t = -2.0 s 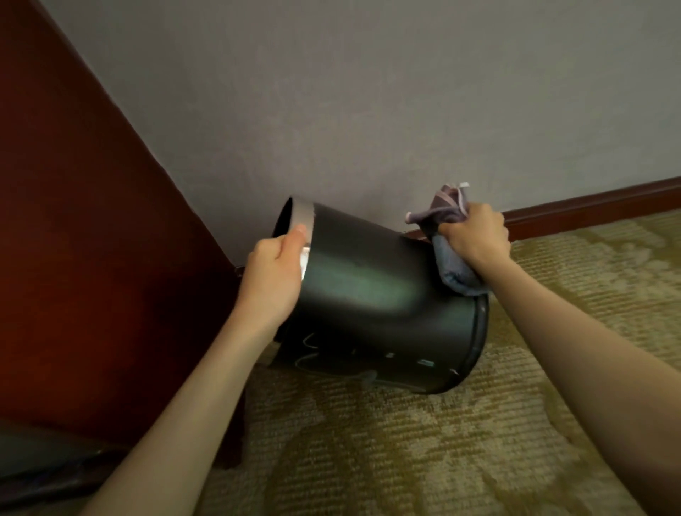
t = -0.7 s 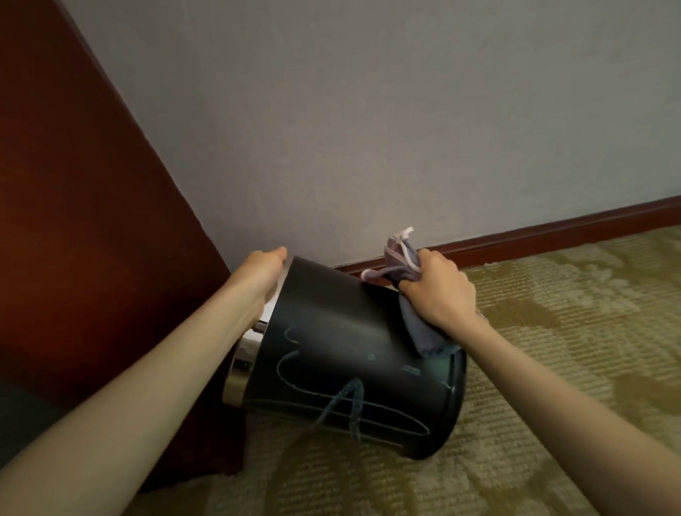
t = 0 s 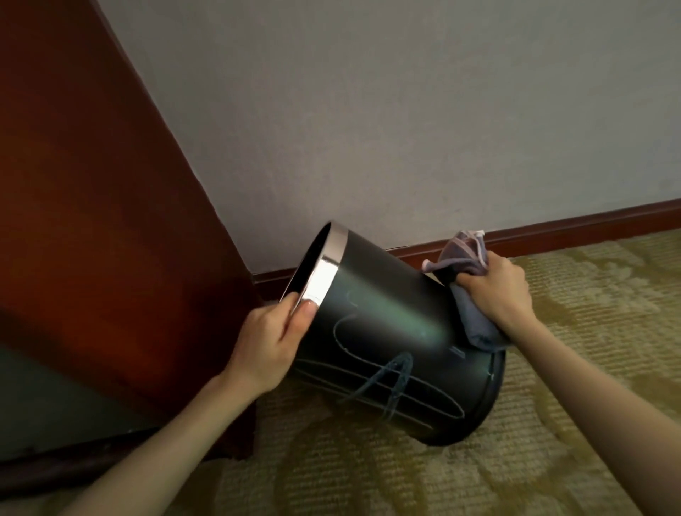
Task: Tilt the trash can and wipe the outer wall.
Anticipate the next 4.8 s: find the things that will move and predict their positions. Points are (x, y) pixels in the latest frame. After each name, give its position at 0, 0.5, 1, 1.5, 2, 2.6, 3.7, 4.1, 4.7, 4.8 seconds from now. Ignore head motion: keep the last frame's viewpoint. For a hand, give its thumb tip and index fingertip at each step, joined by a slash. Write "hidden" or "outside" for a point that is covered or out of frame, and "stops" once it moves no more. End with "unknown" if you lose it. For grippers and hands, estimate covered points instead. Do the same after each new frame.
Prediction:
black trash can with silver rim: (388, 338) (395, 319) (363, 302) (380, 302) (412, 303) (400, 284) (412, 292) (409, 287) (401, 288) (403, 288)
purple-gray rag: (466, 287) (472, 277) (448, 290) (461, 273) (478, 271) (454, 275) (466, 252) (465, 256) (440, 273) (444, 254)
left hand: (311, 302)/(313, 321) (329, 251)/(309, 295) (302, 228)/(308, 265) (326, 238)/(318, 277) (364, 253)/(345, 290) (364, 204)/(348, 236) (383, 230)/(363, 270) (378, 212)/(361, 249) (379, 217)/(367, 256) (386, 220)/(375, 260)
right hand: (459, 274)/(469, 267) (468, 264)/(481, 261) (440, 303)/(471, 293) (454, 265)/(476, 264) (471, 252)/(486, 253) (442, 285)/(470, 277) (462, 234)/(471, 237) (464, 253)/(485, 253) (429, 274)/(455, 267) (436, 249)/(457, 244)

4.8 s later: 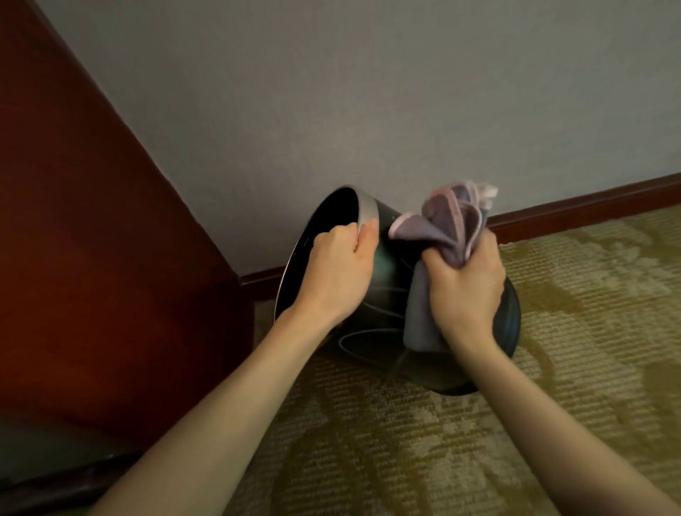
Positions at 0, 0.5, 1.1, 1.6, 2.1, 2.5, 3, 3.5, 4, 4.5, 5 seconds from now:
black trash can with silver rim: (394, 293) (399, 298) (385, 295) (393, 298) (391, 300) (380, 296) (393, 293) (393, 300) (387, 296) (386, 300) (358, 312)
purple-gray rag: (438, 250) (431, 221) (400, 266) (430, 233) (425, 222) (411, 229) (433, 229) (393, 206) (415, 223) (468, 248) (448, 292)
left hand: (372, 216)/(361, 263) (382, 227)/(369, 276) (342, 229)/(344, 256) (375, 226)/(372, 274) (378, 232)/(370, 284) (362, 221)/(362, 261) (396, 220)/(400, 256) (382, 241)/(376, 292) (331, 231)/(327, 280) (305, 236)/(308, 276) (287, 252)/(296, 292)
right hand: (430, 245)/(453, 238) (424, 195)/(438, 201) (385, 278)/(416, 262) (425, 220)/(437, 218) (414, 196)/(427, 203) (402, 236)/(422, 228) (422, 224)/(440, 212) (382, 184)/(393, 183) (407, 207)/(415, 208) (459, 233)/(476, 230) (438, 302)/(463, 290)

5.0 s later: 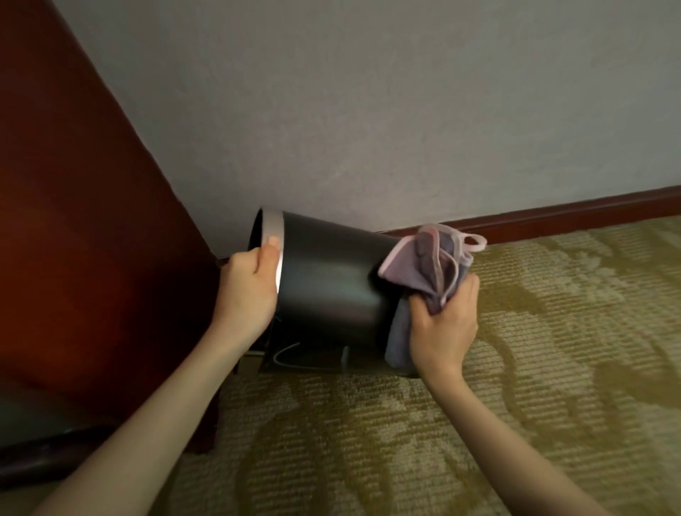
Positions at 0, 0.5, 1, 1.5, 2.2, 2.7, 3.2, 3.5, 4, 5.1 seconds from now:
black trash can with silver rim: (335, 296) (343, 336) (364, 316) (368, 304) (363, 324) (363, 314) (349, 304) (362, 298) (376, 303) (341, 305)
purple-gray rag: (424, 282) (419, 270) (438, 257) (458, 261) (437, 262) (439, 260) (439, 296) (451, 310) (470, 279) (382, 263)
left hand: (269, 231)/(276, 273) (266, 227)/(275, 252) (279, 248)/(290, 268) (311, 313)/(304, 340) (291, 251)/(280, 280) (294, 256)/(282, 284) (294, 229)/(276, 262) (319, 208)/(302, 237) (330, 236)/(311, 267) (267, 236)/(261, 269)
right hand: (414, 291)/(438, 281) (415, 258)/(430, 255) (430, 245)/(441, 240) (452, 246)/(461, 243) (429, 248)/(436, 244) (433, 246)/(442, 239) (432, 308)/(457, 302) (438, 322)/(474, 308) (466, 276)/(487, 270) (378, 273)/(400, 263)

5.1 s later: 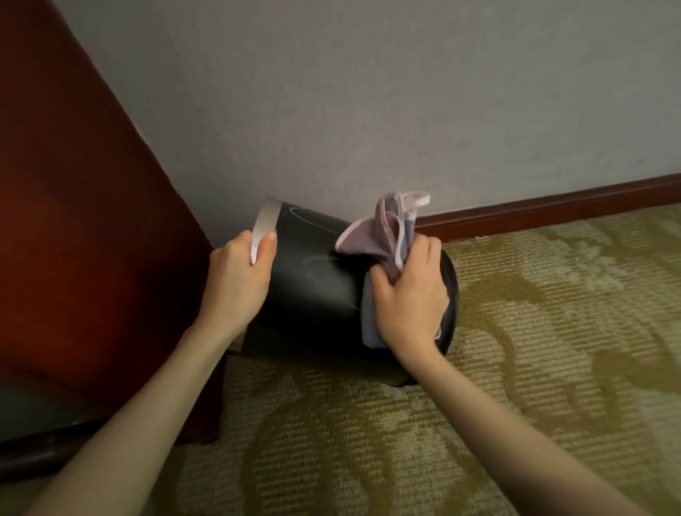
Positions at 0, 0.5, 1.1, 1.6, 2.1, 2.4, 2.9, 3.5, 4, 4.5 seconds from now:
black trash can with silver rim: (343, 296) (341, 296) (375, 319) (370, 309) (365, 298) (376, 294) (393, 313) (380, 314) (372, 295) (374, 292)
purple-gray rag: (383, 253) (375, 275) (419, 243) (400, 229) (376, 281) (393, 279) (417, 219) (395, 212) (380, 208) (393, 209)
left hand: (268, 228)/(263, 260) (276, 240)/(267, 271) (310, 306)/(298, 330) (310, 266)/(295, 294) (316, 246)/(303, 279) (335, 249)/(317, 282) (387, 304)/(369, 326) (376, 296)/(361, 329) (352, 220)/(345, 241) (350, 228)/(345, 266)
right hand: (378, 263)/(401, 253) (373, 282)/(395, 268) (405, 224)/(427, 221) (391, 216)/(409, 215) (369, 299)/(397, 272) (388, 285)/(412, 270) (402, 198)/(418, 198) (380, 196)/(395, 200) (374, 220)/(397, 212) (387, 202)/(400, 202)

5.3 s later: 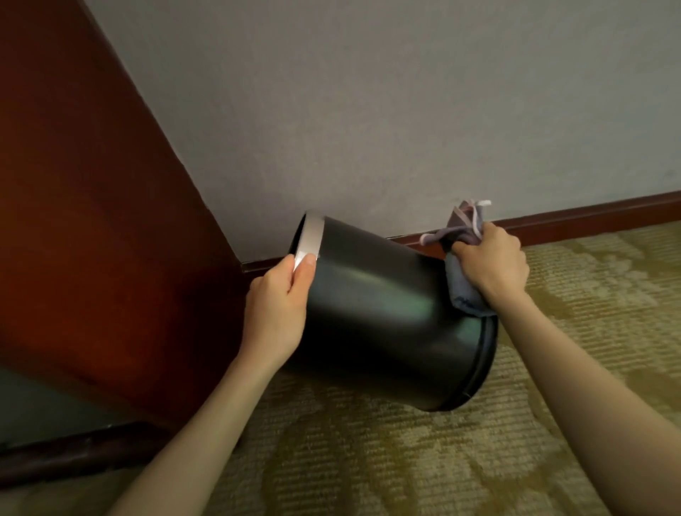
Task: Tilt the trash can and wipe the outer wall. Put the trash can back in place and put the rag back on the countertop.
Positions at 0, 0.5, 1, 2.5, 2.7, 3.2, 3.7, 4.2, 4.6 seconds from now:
black trash can with silver rim: (385, 315) (363, 298) (367, 292) (405, 271) (362, 269) (370, 269) (373, 275) stops
purple-gray rag: (463, 255) (440, 271) (443, 274) (493, 301) (447, 293) (474, 310) (493, 299) (386, 144) outside
left hand: (308, 254)/(302, 293) (298, 217)/(301, 250) (320, 213)/(327, 226) (397, 274)/(418, 276) (344, 284)/(360, 284) (392, 283)/(397, 254) (463, 259)/(460, 198) (351, 75)/(342, 78) outside
right hand: (455, 241)/(476, 239) (436, 281)/(460, 273) (435, 284)/(460, 277) (495, 285)/(502, 274) (445, 284)/(452, 269) (464, 299)/(468, 288) (480, 317)/(471, 270) (397, 218)/(420, 150) outside

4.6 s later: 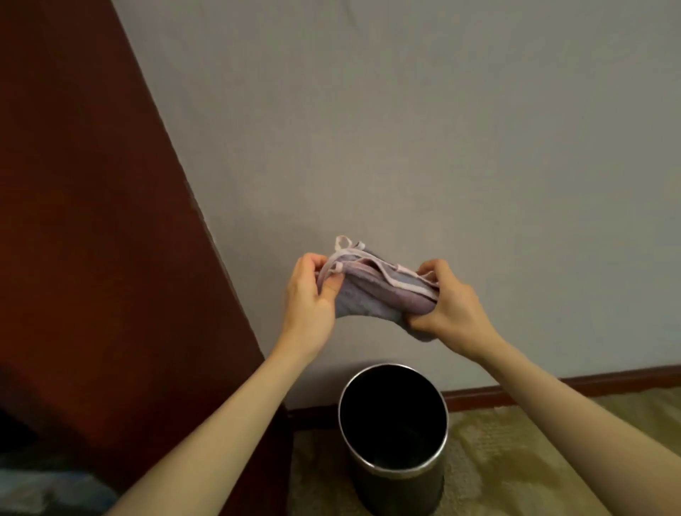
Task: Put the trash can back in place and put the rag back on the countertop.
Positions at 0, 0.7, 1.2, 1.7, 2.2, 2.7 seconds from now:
purple-gray rag: (378, 289) outside outside outside outside outside
left hand: (338, 264)/(334, 269) outside unknown
right hand: (408, 322)/(419, 280) outside outside outside outside outside

